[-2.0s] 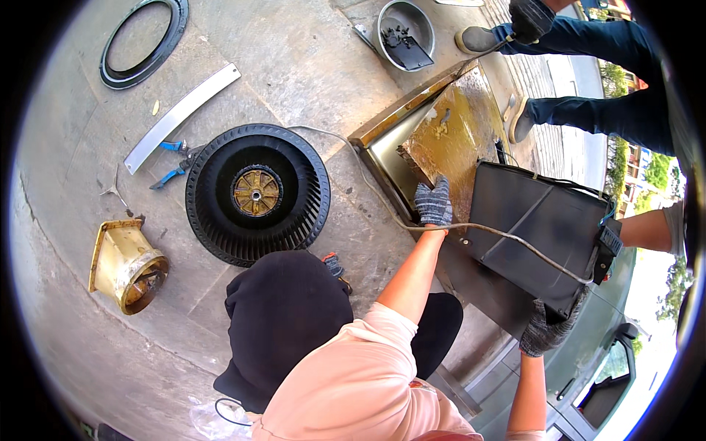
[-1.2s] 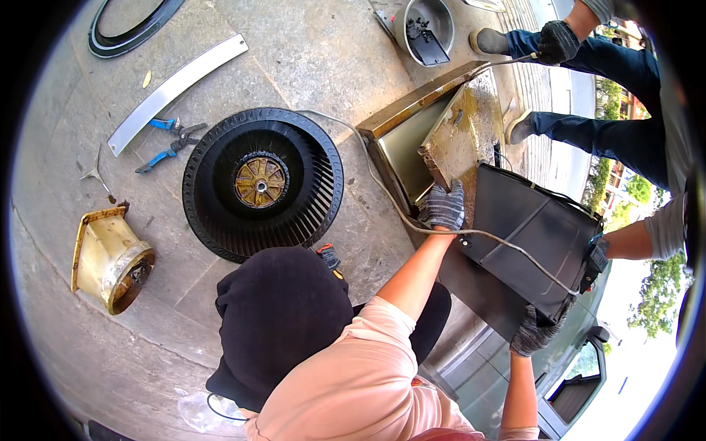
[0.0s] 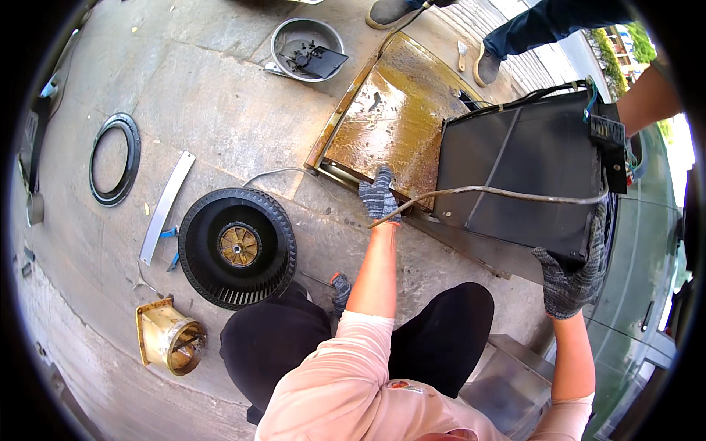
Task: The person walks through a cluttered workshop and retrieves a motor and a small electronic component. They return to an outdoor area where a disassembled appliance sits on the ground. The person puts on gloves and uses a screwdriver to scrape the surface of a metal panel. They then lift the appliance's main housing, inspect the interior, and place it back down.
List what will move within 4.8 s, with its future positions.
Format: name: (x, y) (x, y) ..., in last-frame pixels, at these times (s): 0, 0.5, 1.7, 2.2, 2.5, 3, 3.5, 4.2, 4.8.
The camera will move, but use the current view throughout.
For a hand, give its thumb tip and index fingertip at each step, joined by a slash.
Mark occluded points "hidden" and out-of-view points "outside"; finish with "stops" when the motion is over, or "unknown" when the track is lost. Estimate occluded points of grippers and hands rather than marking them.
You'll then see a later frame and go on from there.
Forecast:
black range hood housing with greasy yellow panel: (480, 176) (473, 165) (478, 179) (549, 208) (548, 205) (559, 231) (546, 226) stops
left hand: (384, 167)/(377, 163) (368, 167)/(364, 163) (364, 171)/(364, 178) (385, 248)/(387, 226) (377, 233)/(381, 213) (428, 260)/(414, 240) (460, 296)/(448, 272) (491, 346)/(497, 330) (470, 313)/(479, 290)
right hand: (546, 249)/(591, 222) (534, 242)/(561, 207) (544, 248)/(583, 220) (566, 263)/(600, 231) (555, 264)/(597, 231) (576, 280)/(626, 255) (611, 347)/(630, 325) (523, 340)/(546, 303) (617, 318)/(629, 302)

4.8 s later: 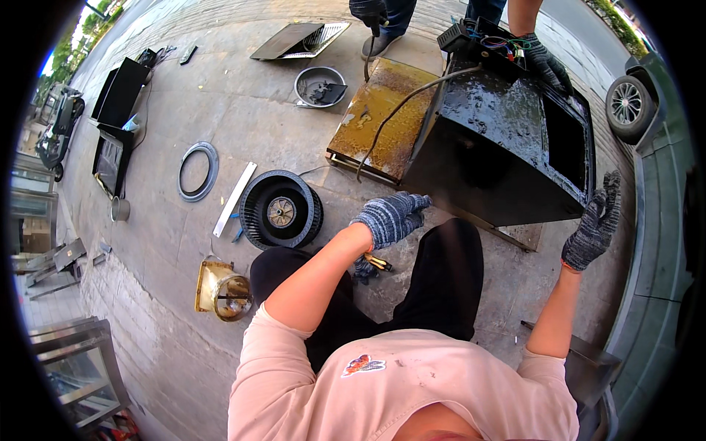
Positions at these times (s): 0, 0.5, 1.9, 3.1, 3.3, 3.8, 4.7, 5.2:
black blower fan wheel: (280, 211) (280, 211) (261, 201) (241, 149) (235, 152) stops
black range hood housing with greasy yellow panel: (474, 138) (474, 140) (457, 146) (476, 147) (469, 138) (479, 147) (488, 152) (485, 152)
left hand: (418, 219)/(425, 200) (419, 225)/(418, 210) (273, 223)/(277, 213) (225, 163)/(238, 167) (221, 174)/(233, 180) (301, 133)/(299, 134) (495, 139)/(493, 112) (495, 135)/(491, 112)
right hand: (597, 195)/(612, 179) (592, 195)/(601, 188) (593, 198)/(599, 186) (606, 217)/(614, 205) (600, 213)/(612, 202) (595, 202)/(606, 193) (591, 198)/(603, 192) (590, 199)/(603, 190)

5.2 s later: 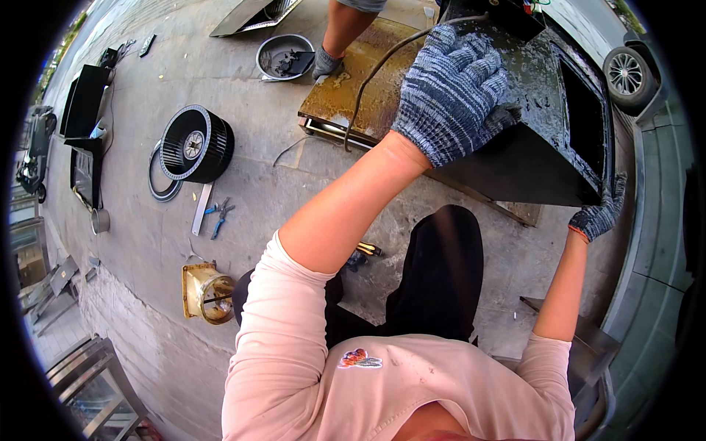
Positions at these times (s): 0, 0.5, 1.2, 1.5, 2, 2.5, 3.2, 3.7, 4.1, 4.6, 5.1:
black range hood housing with greasy yellow panel: (485, 121) (485, 124) (482, 113) (482, 114) (475, 118) (479, 123) (475, 129) (472, 117) (430, 101) (396, 92) (394, 84)
left hand: (510, 108)/(505, 77) (510, 109)/(504, 88) (509, 110)/(501, 82) (509, 110)/(501, 79) (513, 110)/(506, 72) (428, 152)/(446, 115) (320, 199)/(317, 191) (337, 189)/(327, 178) (306, 101)/(307, 96) (310, 102)/(317, 106) (315, 107)/(320, 110)
right hand: (606, 183)/(620, 174) (607, 182)/(620, 174) (607, 188)/(620, 173) (607, 187)/(620, 173) (608, 187)/(620, 173) (605, 180)/(618, 171) (605, 177)/(616, 167) (615, 189)/(621, 175) (622, 202)/(628, 191) (584, 125)/(600, 107) (565, 115)/(574, 95)

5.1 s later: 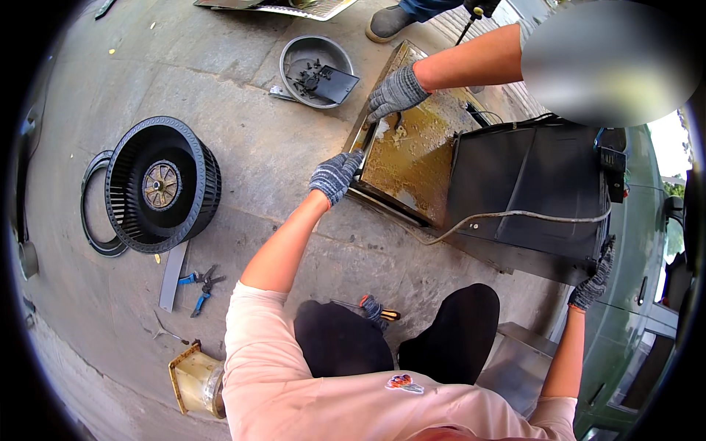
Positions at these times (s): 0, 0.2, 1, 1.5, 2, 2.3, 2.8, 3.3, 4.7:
black range hood housing with greasy yellow panel: (496, 187) (501, 188) (521, 194) (521, 188) (517, 188) (514, 185) (512, 191) (516, 199) (517, 197)
left hand: (358, 161)/(355, 161) (351, 164)/(363, 153) (366, 155)/(362, 162) (366, 158)/(365, 160) (371, 150)/(366, 145) (370, 152)/(363, 145) (369, 157)/(362, 151) (356, 150)/(330, 148) (364, 156)/(357, 161)
right hand: (607, 259)/(612, 242) (607, 263)/(609, 243) (593, 262)/(606, 246) (590, 259)/(607, 244) (574, 250)/(598, 244) (559, 255)/(582, 244) (572, 255)/(588, 246) (567, 245)/(594, 237) (568, 245)/(597, 238)

